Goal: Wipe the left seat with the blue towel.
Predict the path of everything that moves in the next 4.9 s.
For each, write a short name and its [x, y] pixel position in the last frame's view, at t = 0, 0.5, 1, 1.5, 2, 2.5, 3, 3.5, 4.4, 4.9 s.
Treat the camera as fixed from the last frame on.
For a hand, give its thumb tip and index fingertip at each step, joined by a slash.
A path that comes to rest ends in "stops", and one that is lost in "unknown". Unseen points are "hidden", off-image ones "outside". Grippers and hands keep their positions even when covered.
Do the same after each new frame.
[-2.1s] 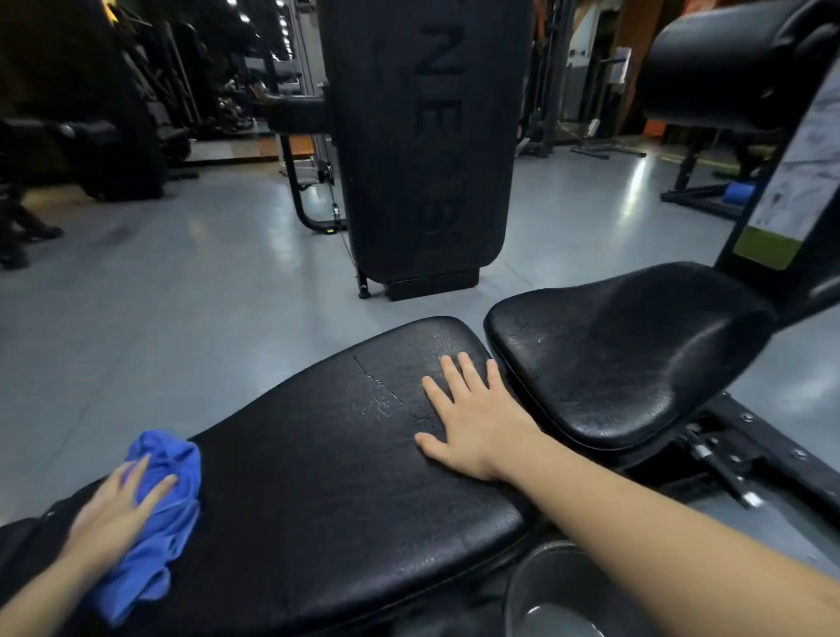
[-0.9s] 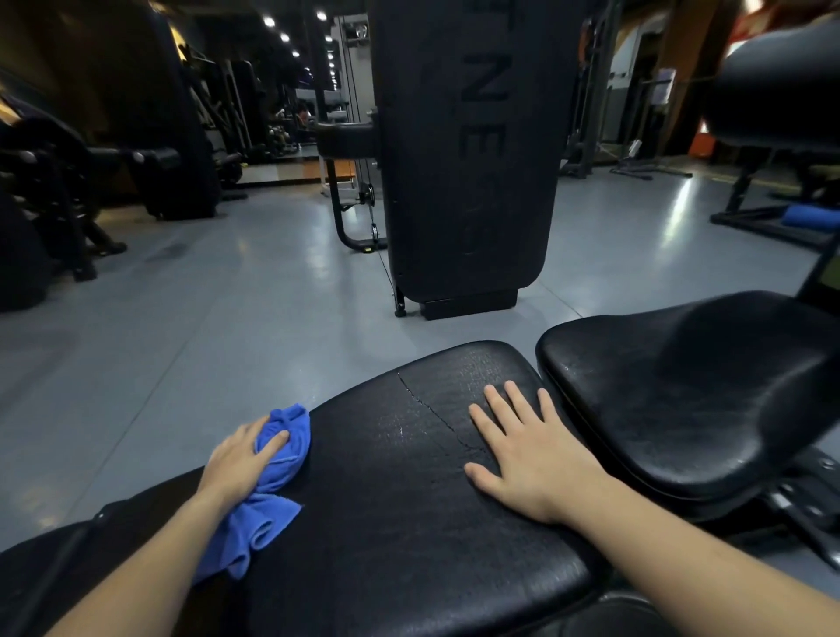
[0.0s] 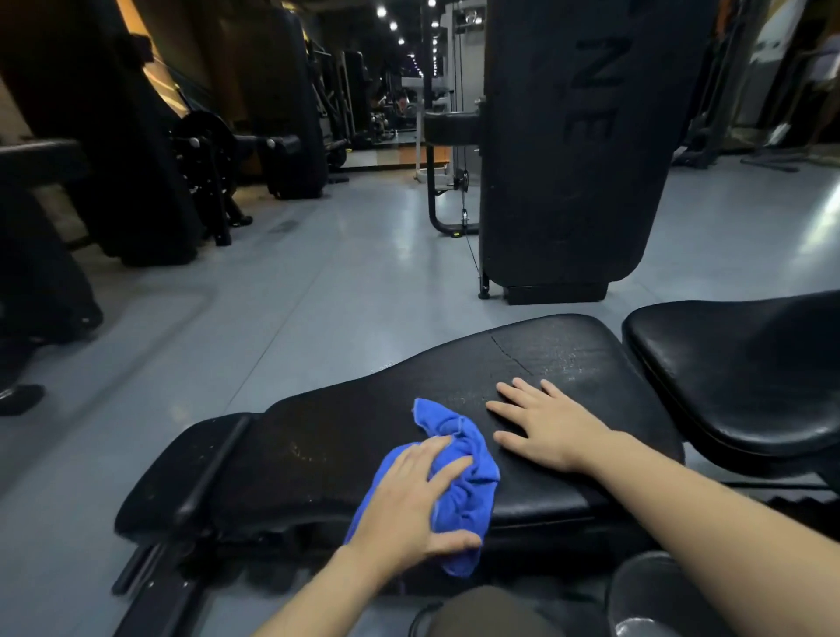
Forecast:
blue towel: [444, 486] [457, 484] [357, 476] [301, 479] [287, 456] [316, 415] [411, 372] [370, 385] [247, 480] [273, 492]
left hand: [479, 541]/[468, 460] [460, 551]/[469, 475] [360, 526]/[370, 455] [305, 498]/[315, 445] [310, 429]/[302, 403] [348, 378]/[339, 374] [445, 350]/[436, 345] [394, 369]/[394, 364] [259, 466]/[242, 444] [312, 528]/[304, 463]
right hand: [493, 432]/[487, 399] [482, 439]/[470, 411] [404, 458]/[410, 417] [362, 462]/[365, 418] [341, 461]/[349, 417] stops

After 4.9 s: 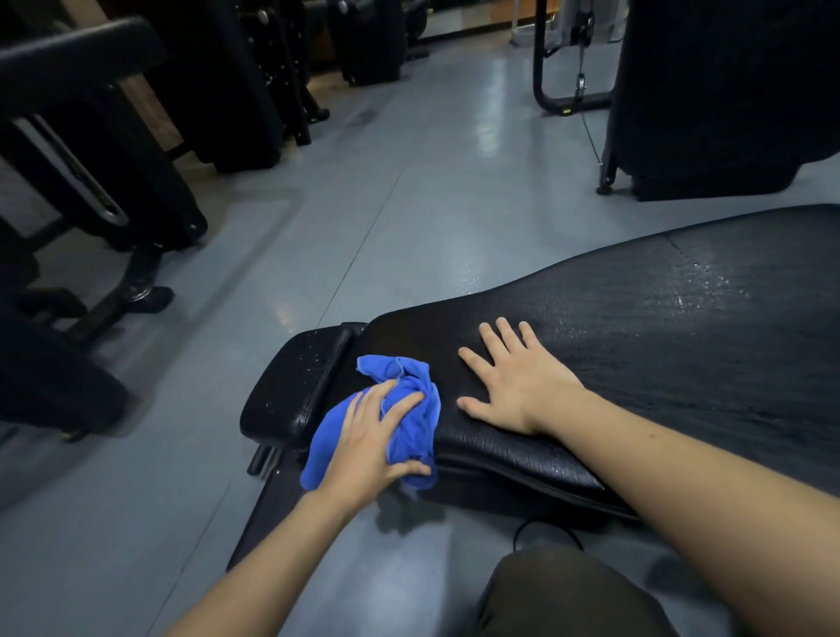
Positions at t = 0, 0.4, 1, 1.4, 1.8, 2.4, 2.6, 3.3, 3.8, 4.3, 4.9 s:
blue towel: [387, 423] [420, 421] [534, 441] [487, 417] [394, 396] [529, 307] [629, 276] [515, 320] [405, 391] [340, 413] [306, 385]
left hand: [433, 466]/[419, 393] [485, 479]/[469, 391] [594, 537]/[594, 428] [505, 494]/[513, 406] [416, 371]/[409, 348] [590, 276]/[583, 252] [728, 261]/[714, 230] [557, 305]/[561, 276] [443, 377]/[452, 352] [345, 377]/[345, 361] [321, 346]/[310, 331]
right hand: [460, 397]/[463, 342] [474, 374]/[465, 340] [631, 336]/[611, 300] [634, 335]/[615, 297] [633, 334]/[612, 295] [657, 357]/[622, 329] [659, 380]/[637, 350] [641, 376]/[619, 340] [567, 377]/[557, 320] [407, 405]/[414, 355] [364, 401]/[365, 356]

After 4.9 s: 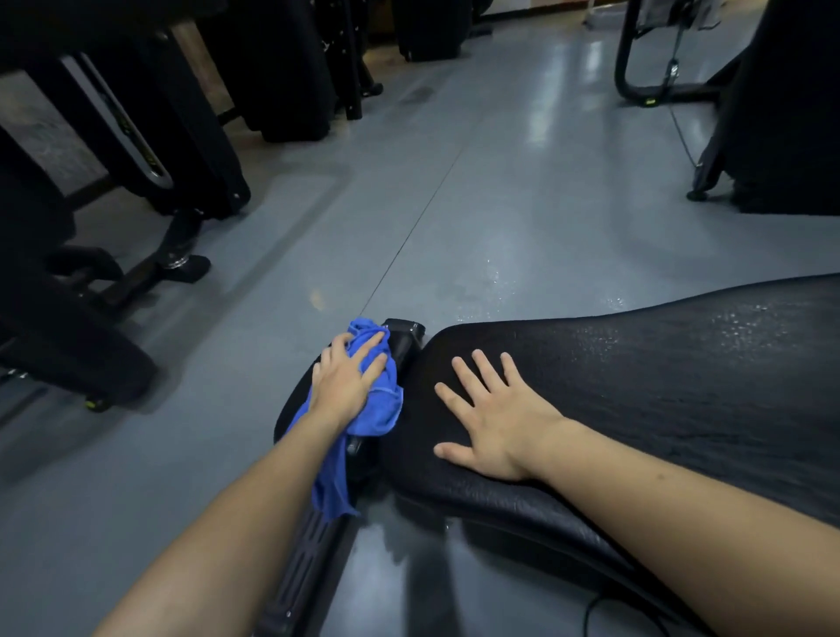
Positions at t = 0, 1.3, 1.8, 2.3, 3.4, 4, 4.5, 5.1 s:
blue towel: [357, 401] [336, 431] [366, 385] [385, 361] [312, 397] [311, 431] [344, 424] [365, 379]
left hand: [379, 356]/[366, 336] [349, 420]/[345, 390] [404, 366]/[404, 331] [420, 338]/[425, 324] [327, 359]/[323, 356] [318, 414]/[294, 398] [383, 434]/[383, 382] [405, 363]/[405, 336]
right hand: [438, 444]/[438, 379] [421, 426]/[422, 370] stops

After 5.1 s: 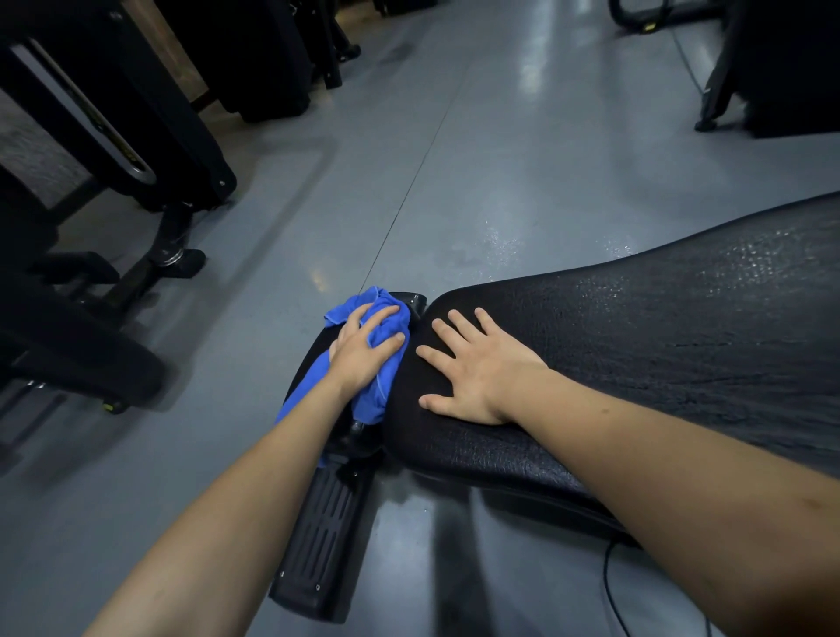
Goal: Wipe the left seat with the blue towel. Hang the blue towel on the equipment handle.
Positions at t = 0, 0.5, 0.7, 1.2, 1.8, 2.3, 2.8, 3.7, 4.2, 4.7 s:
blue towel: [364, 357] [352, 397] [427, 395] [667, 389] outside outside outside hidden hidden hidden
left hand: [403, 336]/[400, 309] [405, 383]/[411, 361] [479, 402]/[490, 371] outside unknown
right hand: [421, 394]/[420, 341] [449, 417]/[445, 359] [539, 409]/[529, 343] outside unknown

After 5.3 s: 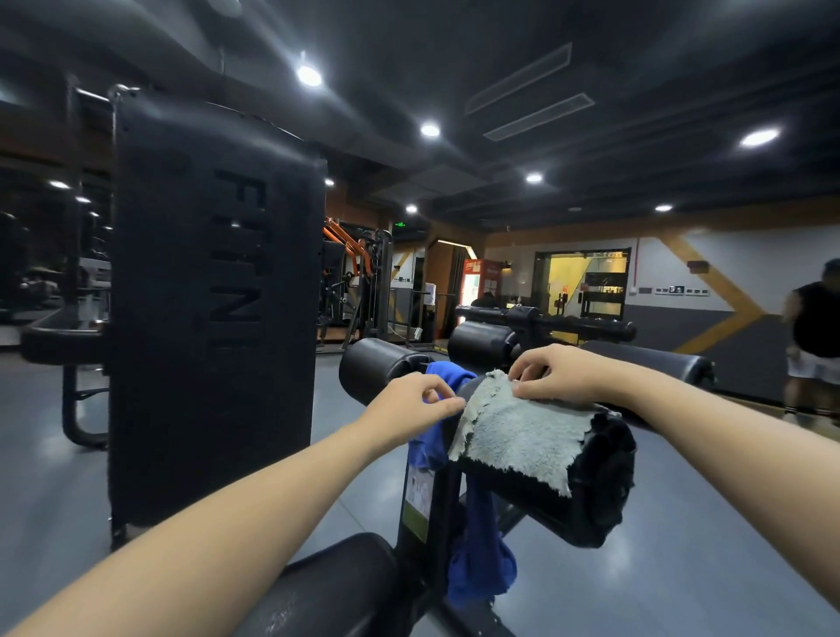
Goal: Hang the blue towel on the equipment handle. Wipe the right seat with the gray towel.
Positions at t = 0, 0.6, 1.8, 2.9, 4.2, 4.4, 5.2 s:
gray towel with jagged edges: [522, 431] [507, 432] outside outside outside outside outside
left hand: [464, 401]/[454, 405] [437, 401]/[435, 401] [163, 632]/outside outside outside stops
right hand: [510, 390]/[506, 380] [491, 390]/[490, 385] [295, 614]/[293, 604] outside outside outside outside

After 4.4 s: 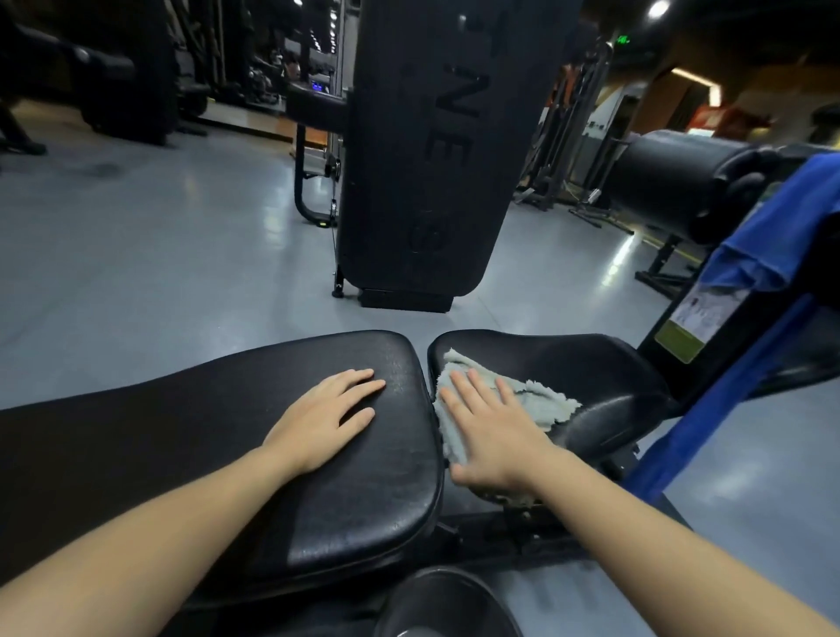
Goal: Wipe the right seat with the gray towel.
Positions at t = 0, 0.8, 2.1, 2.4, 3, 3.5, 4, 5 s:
gray towel with jagged edges: [499, 414] [577, 423] [609, 400] [607, 399] [589, 365] [473, 350] [571, 370] [544, 434]
right hand: [446, 461]/[443, 381] [562, 497]/[529, 390] [594, 463]/[568, 370] [583, 405]/[567, 366] [559, 336]/[568, 332] [418, 340]/[437, 327] [544, 347]/[549, 331] [513, 435]/[510, 390]

